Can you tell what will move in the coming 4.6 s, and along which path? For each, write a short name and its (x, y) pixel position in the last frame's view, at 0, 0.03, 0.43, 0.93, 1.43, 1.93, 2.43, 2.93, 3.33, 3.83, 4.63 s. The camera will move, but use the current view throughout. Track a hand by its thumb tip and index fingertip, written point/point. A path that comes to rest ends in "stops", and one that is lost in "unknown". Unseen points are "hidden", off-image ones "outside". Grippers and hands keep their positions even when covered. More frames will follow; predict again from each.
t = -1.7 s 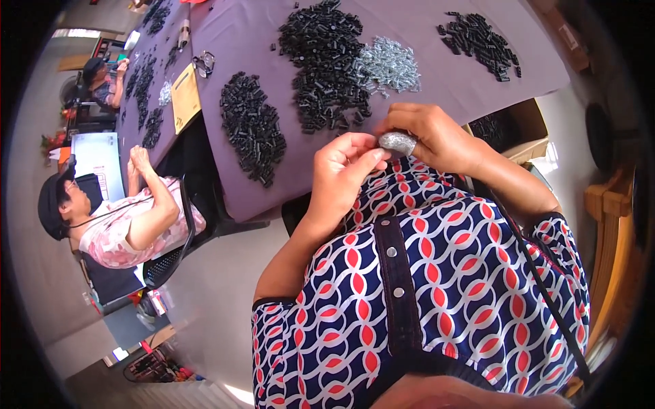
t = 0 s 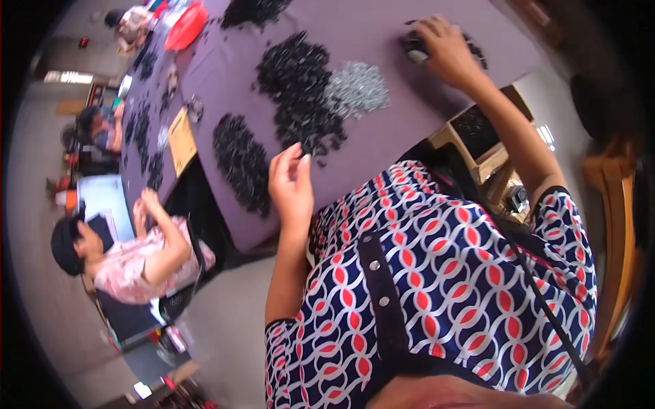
left hand: (305, 158)/(298, 146) (306, 160)/(299, 149) (328, 168)/(323, 159) stops
right hand: (431, 54)/(416, 24) (433, 52)/(420, 21) (379, 134)/(348, 120) (389, 137)/(364, 120) (391, 140)/(366, 120) (391, 137)/(371, 120) (396, 141)/(365, 126) (390, 134)/(370, 123) (378, 117)/(363, 112) (380, 106)/(364, 98) (364, 112)/(360, 102)

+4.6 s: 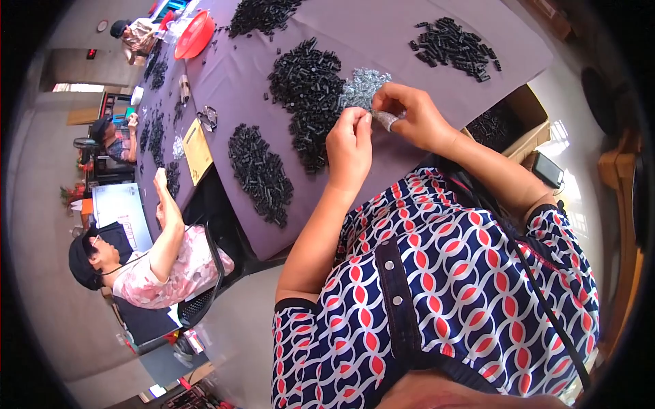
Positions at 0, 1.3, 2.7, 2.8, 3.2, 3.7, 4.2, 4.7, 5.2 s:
small black plastic part: hidden (332, 168) (362, 155) (364, 157) (370, 172) (377, 190) (366, 178) (358, 177) (337, 174)
left hand: (368, 116)/(365, 116) (335, 171)/(331, 163) (363, 162)/(355, 137) (365, 162)/(356, 138) (381, 190)/(377, 167) (379, 195)/(371, 180) (364, 185)/(362, 178) (358, 184)/(358, 175) (337, 179)/(338, 172)
right hand: (382, 120)/(378, 110) (393, 134)/(389, 128) (377, 155)/(370, 144) (379, 156)/(371, 145) (395, 186)/(385, 176) (394, 194)/(383, 190) (385, 151)/(375, 140) (396, 130)/(382, 124) (367, 155)/(351, 148)

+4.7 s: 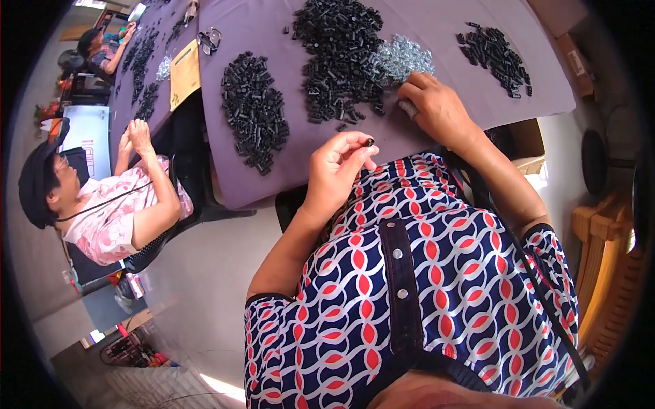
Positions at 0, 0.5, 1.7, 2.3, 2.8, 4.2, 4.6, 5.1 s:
small black plastic part: (368, 142) (344, 131) (366, 138) (368, 137) (372, 135) (382, 132) hidden hidden
left hand: (367, 149)/(369, 140) (343, 138)/(345, 130) (367, 143)/(367, 135) (370, 141)/(368, 134) (372, 141)/(372, 134) (376, 138)/(378, 136) (379, 146)/(379, 140) (373, 125)/(376, 123)
right hand: (416, 108)/(406, 97) (381, 122)/(367, 109) (392, 145)/(373, 131) (394, 147)/(383, 133) (395, 144)/(381, 132) (400, 131)/(388, 118) (388, 144)/(386, 138) (387, 147)/(389, 117)

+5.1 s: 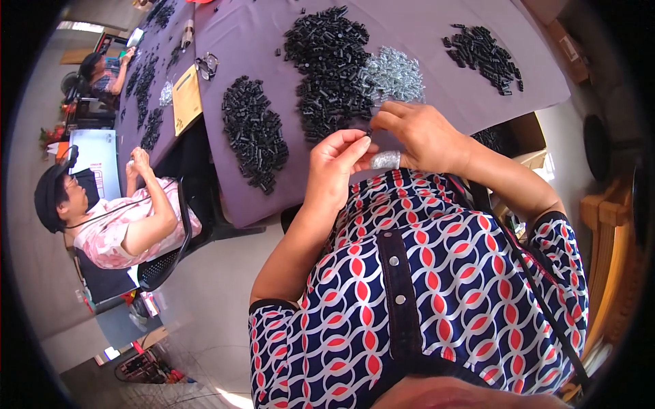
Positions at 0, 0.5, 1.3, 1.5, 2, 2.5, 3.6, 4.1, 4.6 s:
small black plastic part: hidden hidden (443, 79) (453, 81) (479, 86) stops
small black plastic part: hidden hidden hidden hidden hidden (363, 140) hidden (326, 146) hidden
left hand: (365, 139)/(369, 137) (362, 136)/(372, 137) (358, 130)/(352, 117) (358, 130)/(354, 122) (360, 116)/(361, 108) (360, 146)/(362, 136) (378, 162)/(377, 151) (329, 151)/(330, 145) unknown
right hand: (380, 158)/(380, 129) (372, 157)/(379, 133) (449, 90)/(437, 60) (450, 94)/(439, 66) (428, 115)/(421, 106) (432, 116)/(422, 102) (390, 159)/(381, 141) (384, 133)/(374, 124) (362, 140)/(349, 134)

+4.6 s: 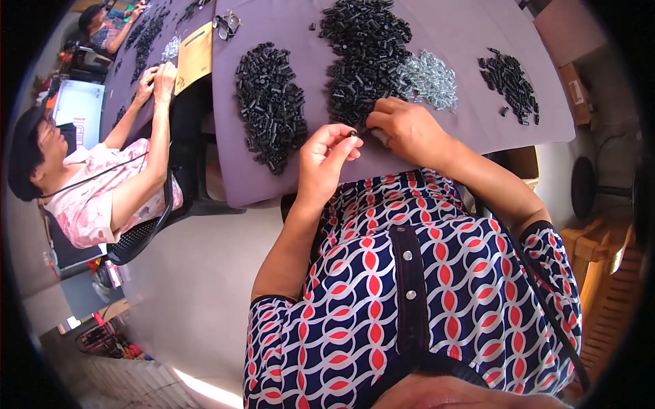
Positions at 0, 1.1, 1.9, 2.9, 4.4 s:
right hand: (386, 134)/(376, 125) (420, 155)/(406, 141) (414, 150)/(402, 143) (423, 159)/(402, 149) (415, 168)/(407, 131)

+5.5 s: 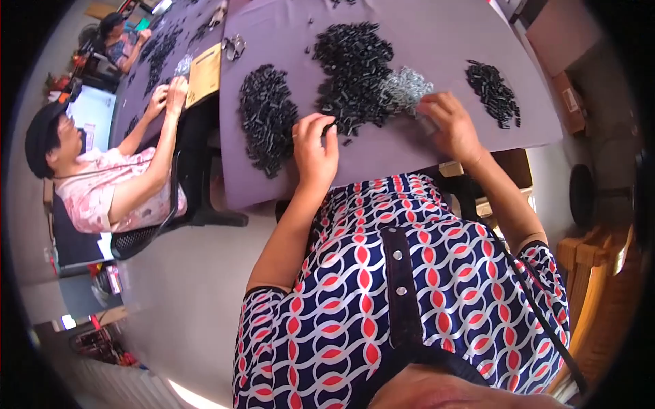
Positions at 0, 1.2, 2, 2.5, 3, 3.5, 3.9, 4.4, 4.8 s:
small black plastic part: hidden hidden hidden (358, 129) (354, 134) (349, 139) (354, 142) (353, 145) (362, 151)
left hand: (333, 129)/(330, 119) (349, 146)/(347, 144) (358, 134)/(352, 131) (361, 133)/(356, 126) (357, 120)/(352, 116) (347, 145)/(350, 133) (351, 146)/(360, 136) (353, 149)/(355, 144) (355, 148)/(362, 141)
right hand: (435, 126)/(421, 108) (417, 140)/(405, 122) (420, 138)/(411, 122) (419, 140)/(411, 126) (427, 134)/(419, 116) (419, 135)/(414, 127) (419, 136)/(413, 126) (424, 135)/(417, 121) (419, 135)/(413, 125)

